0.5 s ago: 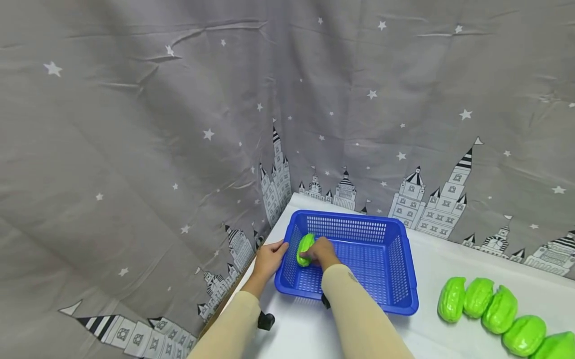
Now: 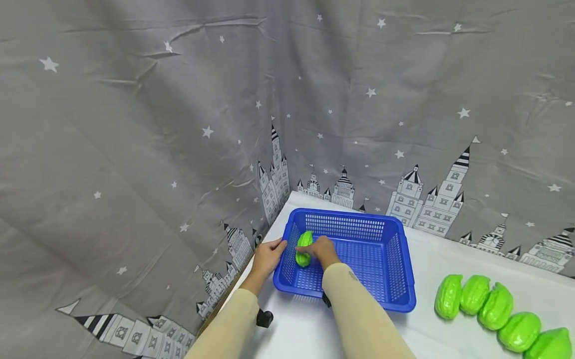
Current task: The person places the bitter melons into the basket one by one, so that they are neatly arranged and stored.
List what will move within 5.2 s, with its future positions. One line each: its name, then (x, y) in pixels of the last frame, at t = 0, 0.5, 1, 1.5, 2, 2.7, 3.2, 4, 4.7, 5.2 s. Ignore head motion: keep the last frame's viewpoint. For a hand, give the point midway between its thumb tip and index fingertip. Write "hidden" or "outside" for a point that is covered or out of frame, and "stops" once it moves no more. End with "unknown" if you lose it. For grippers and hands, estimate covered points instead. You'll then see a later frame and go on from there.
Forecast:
right hand: (298, 248) (303, 229) (322, 217) (363, 211) (407, 221) (478, 248) (540, 288) (558, 358) (542, 358) (536, 357)

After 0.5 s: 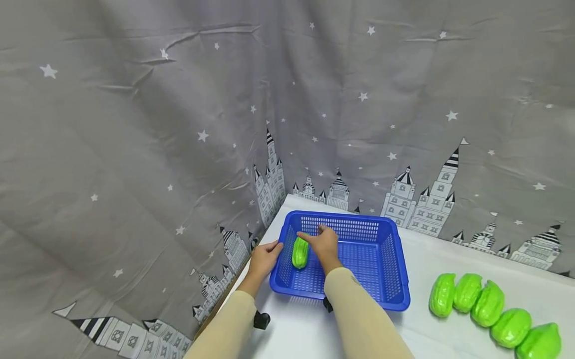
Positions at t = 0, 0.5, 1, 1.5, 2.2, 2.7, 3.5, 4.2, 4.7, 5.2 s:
right hand: (298, 231) (317, 219) (358, 212) (400, 221) (469, 246) (528, 284) (548, 352) (533, 353) (527, 352) (523, 352)

